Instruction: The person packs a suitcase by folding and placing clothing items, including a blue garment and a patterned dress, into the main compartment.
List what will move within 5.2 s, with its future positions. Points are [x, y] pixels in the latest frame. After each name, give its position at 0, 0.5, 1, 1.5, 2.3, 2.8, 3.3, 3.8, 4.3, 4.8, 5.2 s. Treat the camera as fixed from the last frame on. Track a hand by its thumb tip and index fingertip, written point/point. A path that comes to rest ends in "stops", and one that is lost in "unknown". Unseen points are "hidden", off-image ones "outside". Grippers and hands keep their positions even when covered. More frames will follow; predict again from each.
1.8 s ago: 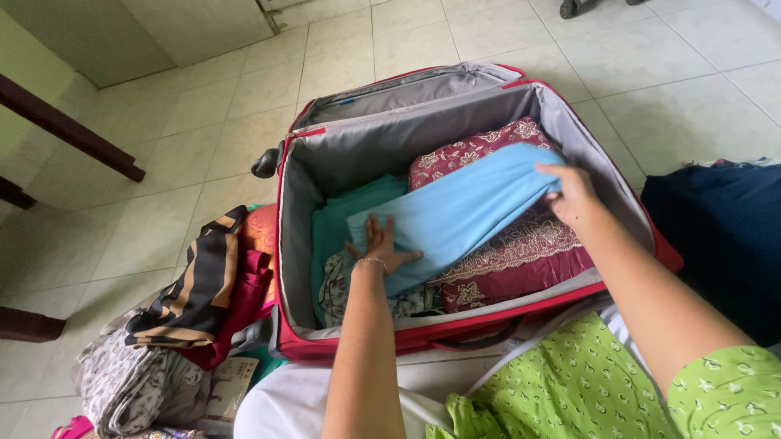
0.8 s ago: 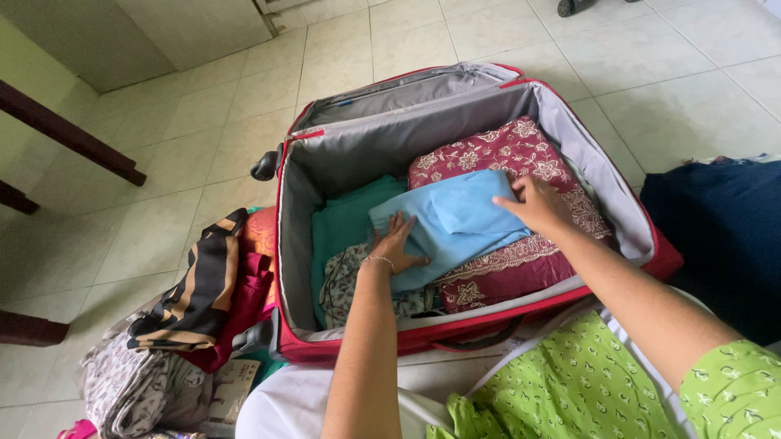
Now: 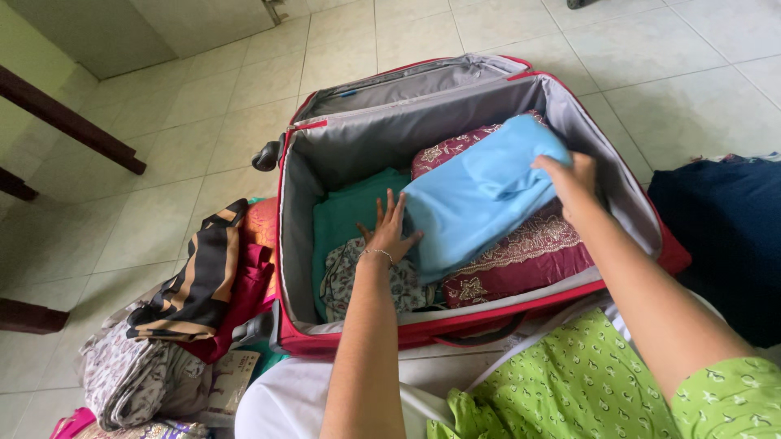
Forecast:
light blue garment: [478, 199] [483, 207] [467, 217] [468, 219] [469, 218] [467, 218] [475, 199] [503, 135] [465, 221] stops
left hand: [422, 236]/[402, 193] [424, 232]/[408, 193] [426, 226]/[415, 199] [461, 218]/[445, 177] [449, 283]/[420, 207] [429, 240]/[444, 199] [439, 236]/[446, 240] [417, 198]/[432, 213] [447, 235]/[409, 234] [430, 211]/[405, 226] [431, 211]/[417, 221]
right hand: [534, 165]/[539, 166] [506, 180]/[518, 163] [474, 223]/[468, 189] [453, 253]/[459, 200] [477, 216]/[498, 183] [473, 213]/[485, 214] [493, 188]/[498, 190] [496, 181]/[507, 170] [468, 209]/[478, 209] [483, 209]/[516, 203] [481, 210]/[503, 208]

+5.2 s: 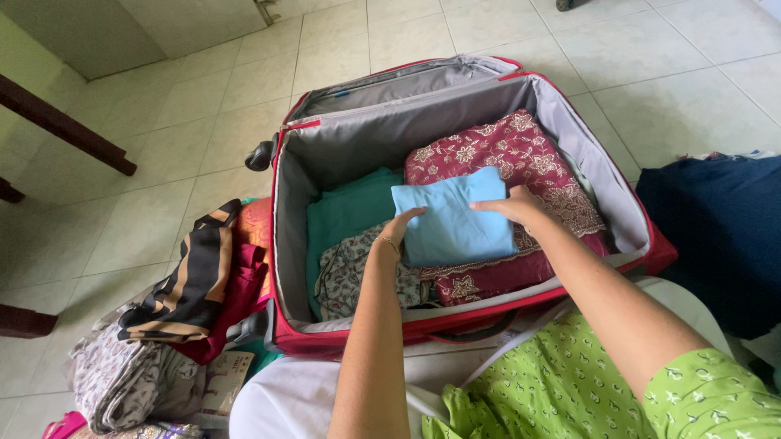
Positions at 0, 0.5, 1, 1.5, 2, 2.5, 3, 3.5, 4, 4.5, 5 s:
left hand: [425, 209]/[411, 219] [417, 199]/[412, 212] [415, 190]/[417, 201] [417, 193]/[412, 204] [426, 205]/[401, 200] [422, 206]/[403, 194] [453, 217]/[449, 210] [478, 238]/[477, 218] [483, 234]/[483, 225] [448, 201]/[449, 193] [368, 184]/[372, 185]
right hand: [475, 207]/[496, 206] [474, 217]/[491, 204] [473, 192]/[467, 192] [474, 192]/[484, 194] [481, 199]/[488, 196] [487, 189]/[501, 194] [475, 156]/[451, 174] [486, 171]/[455, 181] [490, 174]/[460, 183] [479, 171]/[460, 182] [485, 189]/[481, 186]

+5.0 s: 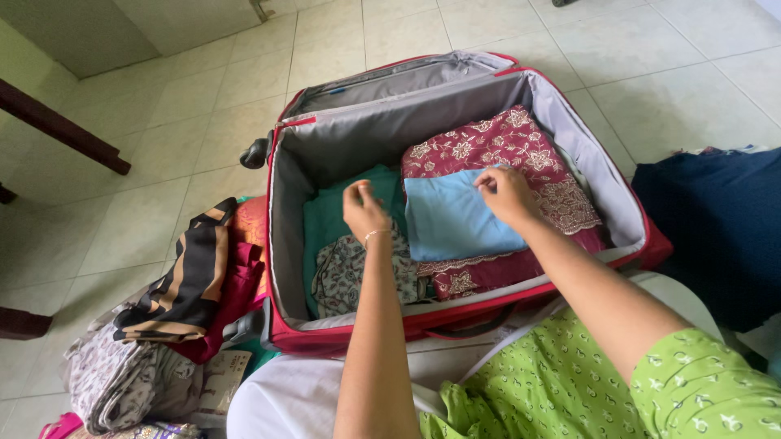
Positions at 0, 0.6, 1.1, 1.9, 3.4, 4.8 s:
left hand: [364, 181]/[368, 182] [421, 179]/[416, 199] [397, 178]/[386, 175] [422, 206]/[413, 212] [429, 207]/[399, 221] [427, 212]/[403, 227]
right hand: [482, 185]/[478, 183] [479, 187]/[479, 186] [478, 187]/[479, 186] [438, 243]/[431, 238] [477, 184]/[523, 160] [473, 205]/[489, 204]

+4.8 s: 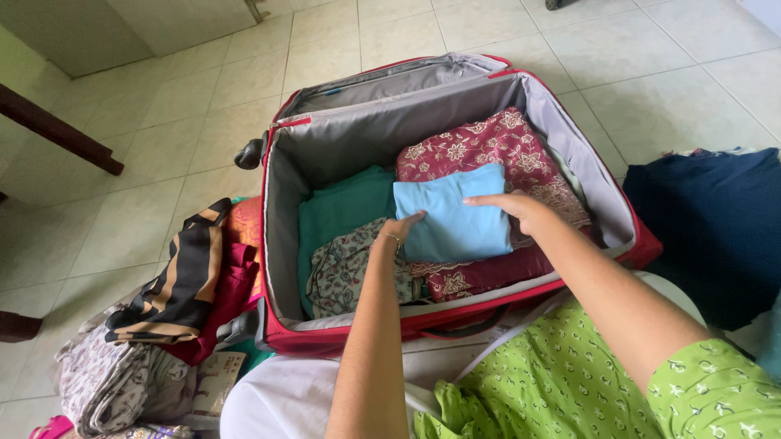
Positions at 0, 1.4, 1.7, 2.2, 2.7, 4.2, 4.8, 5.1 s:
light blue garment: [453, 215] [435, 211] [430, 220] [432, 224] [432, 224] [498, 207] outside outside
left hand: [423, 213]/[399, 228] [395, 183]/[417, 201] [421, 204]/[409, 212] [407, 199]/[408, 216] [397, 197]/[397, 202] [538, 221]/[532, 201] [666, 213]/[678, 187] [625, 221]/[631, 196]
right hand: [469, 205]/[485, 204] [443, 234]/[431, 209] [443, 262]/[433, 245] [428, 235]/[428, 194] [426, 245]/[418, 203] [537, 174]/[519, 191] outside/[762, 142] outside

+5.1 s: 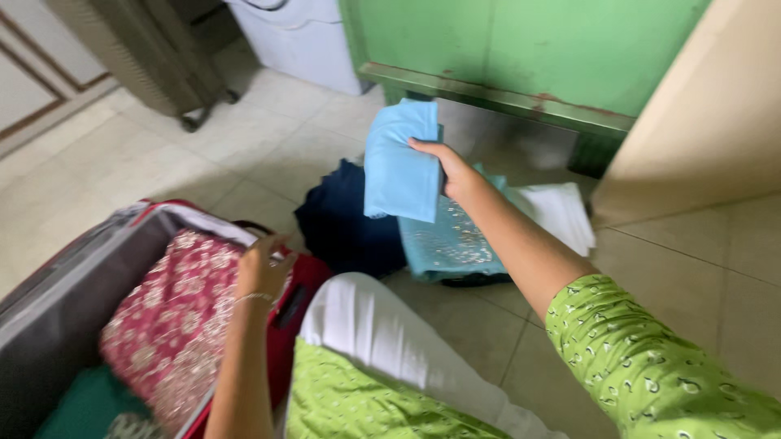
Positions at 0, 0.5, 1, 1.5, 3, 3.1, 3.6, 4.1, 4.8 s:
light blue garment: [402, 160] [454, 177] [484, 193] [535, 245] hidden hidden hidden hidden hidden
pale floral print blouse: [132, 428] [132, 428] [132, 428] [132, 428] outside outside outside [116, 415] [158, 352]
left hand: [296, 253]/[288, 235] [298, 252]/[291, 235] [297, 258]/[287, 241] [267, 300]/[232, 290] outside/[101, 438] outside/[94, 436] outside/[109, 437] [77, 410]/[45, 393] [78, 407]/[38, 401]
right hand: [412, 143]/[403, 146] [460, 162]/[463, 165] [494, 173]/[508, 144] [445, 197]/[460, 162] [181, 401]/[149, 375] [185, 389]/[143, 380] [47, 293]/[59, 288] [142, 392]/[145, 367] [237, 328]/[195, 337]

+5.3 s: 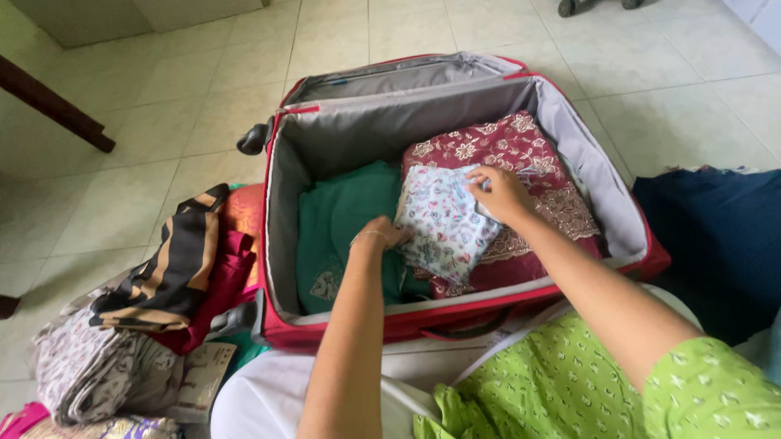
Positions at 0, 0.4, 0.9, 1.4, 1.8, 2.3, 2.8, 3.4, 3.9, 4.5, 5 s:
pale floral print blouse: [447, 219] [449, 220] [465, 213] [467, 215] [457, 203] [458, 203] [449, 208] [436, 203] [442, 177] [463, 193] [441, 229]
left hand: [415, 232]/[387, 226] [418, 195]/[409, 194] [409, 212]/[400, 222] [427, 229]/[398, 228] [384, 188]/[393, 197] [433, 212]/[439, 228] [442, 222]/[421, 205] [376, 200]/[367, 196] [315, 130]/[313, 121] [291, 50]/[303, 25] [371, 212]/[330, 196]
right hand: [469, 189]/[469, 180] [436, 222]/[447, 170] [513, 173]/[500, 185] [519, 139]/[492, 150] [560, 129]/[512, 124] [471, 178]/[465, 182] [463, 213]/[455, 209] [500, 189]/[497, 179] [511, 100]/[514, 90] [512, 14]/outside [501, 192]/[533, 166]

